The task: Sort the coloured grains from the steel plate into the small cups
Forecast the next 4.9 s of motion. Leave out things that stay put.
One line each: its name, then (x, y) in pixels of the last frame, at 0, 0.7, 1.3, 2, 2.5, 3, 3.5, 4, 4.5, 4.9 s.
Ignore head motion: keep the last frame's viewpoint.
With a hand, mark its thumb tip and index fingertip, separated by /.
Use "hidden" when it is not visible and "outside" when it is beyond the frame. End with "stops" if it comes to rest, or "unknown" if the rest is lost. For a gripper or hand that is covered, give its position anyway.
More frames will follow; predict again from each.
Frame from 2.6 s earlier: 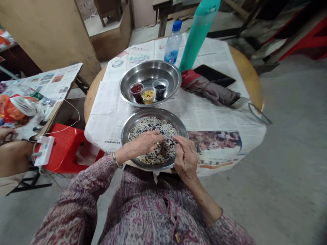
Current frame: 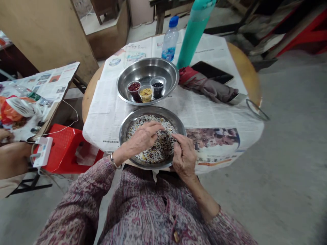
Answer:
left hand: (157, 136)/(166, 131) (163, 156)/(168, 158) (153, 130)/(152, 120) (149, 140)/(152, 142) (153, 143)/(154, 143) (159, 137)/(165, 134) (153, 149)/(157, 148) (152, 136)/(158, 135) (148, 146)/(150, 145) (142, 144)/(140, 145)

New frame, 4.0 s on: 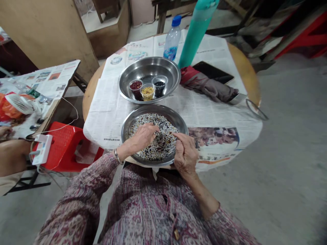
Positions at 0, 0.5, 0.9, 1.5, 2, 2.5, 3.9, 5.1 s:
left hand: (153, 134)/(158, 134) (149, 143)/(151, 143) (143, 142)/(141, 143) (132, 136)/(137, 139) (127, 123)/(131, 117) (128, 125)/(133, 126) (130, 121)/(131, 119) (130, 121)/(131, 119)
right hand: (178, 143)/(171, 135) (178, 142)/(171, 135) (177, 143)/(170, 136) (176, 144)/(170, 137) (172, 144)/(169, 138) (157, 140)/(156, 136) (152, 152)/(152, 153) (143, 146)/(141, 147)

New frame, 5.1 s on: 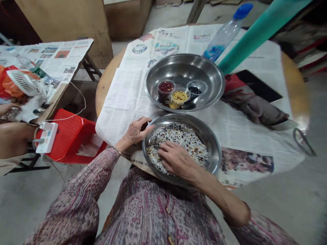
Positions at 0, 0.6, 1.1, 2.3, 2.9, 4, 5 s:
left hand: (153, 126)/(152, 123) (153, 125)/(152, 123) (153, 125)/(152, 123) (153, 125)/(152, 124) (143, 163)/(142, 159) (154, 159)/(156, 159) (152, 155)/(154, 157)
right hand: (163, 156)/(160, 157) (171, 142)/(168, 140) (178, 170)/(174, 172) (180, 165)/(174, 167) (198, 164)/(195, 161) (201, 164)/(198, 162) (201, 163)/(197, 162)

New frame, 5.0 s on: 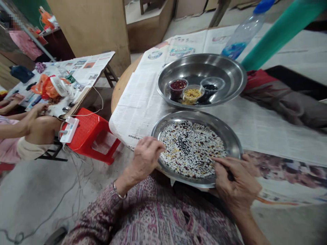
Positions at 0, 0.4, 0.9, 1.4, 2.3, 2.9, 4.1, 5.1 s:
mixed coloured grains: (192, 149) (192, 149) (192, 149) (192, 149) (192, 149) (192, 149) (192, 149) (183, 148)
left hand: (160, 147)/(162, 149) (145, 130)/(145, 127) (148, 126)/(147, 128) (145, 126)/(146, 126) (150, 126)/(151, 129) (166, 140)/(167, 142) (157, 125)/(151, 127) (159, 125)/(153, 128)
right hand: (215, 162)/(210, 161) (215, 162)/(210, 161) (213, 162)/(210, 161) (213, 162)/(210, 161) (214, 162)/(210, 161) (215, 162)/(209, 160) (208, 162)/(205, 159) (179, 142)/(173, 143)

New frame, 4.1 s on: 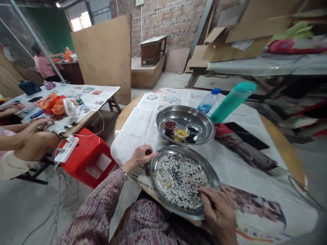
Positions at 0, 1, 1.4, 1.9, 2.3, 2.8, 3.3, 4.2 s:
right hand: (200, 194)/(197, 190) (175, 172)/(170, 173) (185, 201)/(178, 202) (170, 164)/(172, 155) (171, 182)/(166, 184) (183, 184)/(179, 186) (186, 177)/(180, 176) (178, 132)/(177, 133)

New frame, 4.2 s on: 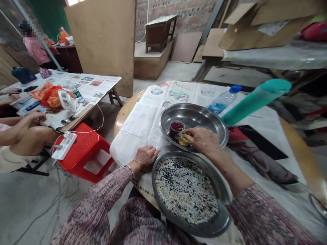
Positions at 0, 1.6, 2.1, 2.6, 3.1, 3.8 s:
right hand: (185, 135)/(183, 135) (188, 178)/(184, 173) (168, 192)/(161, 188) (199, 200)/(187, 198) (184, 196)/(180, 193) (172, 197)/(167, 195)

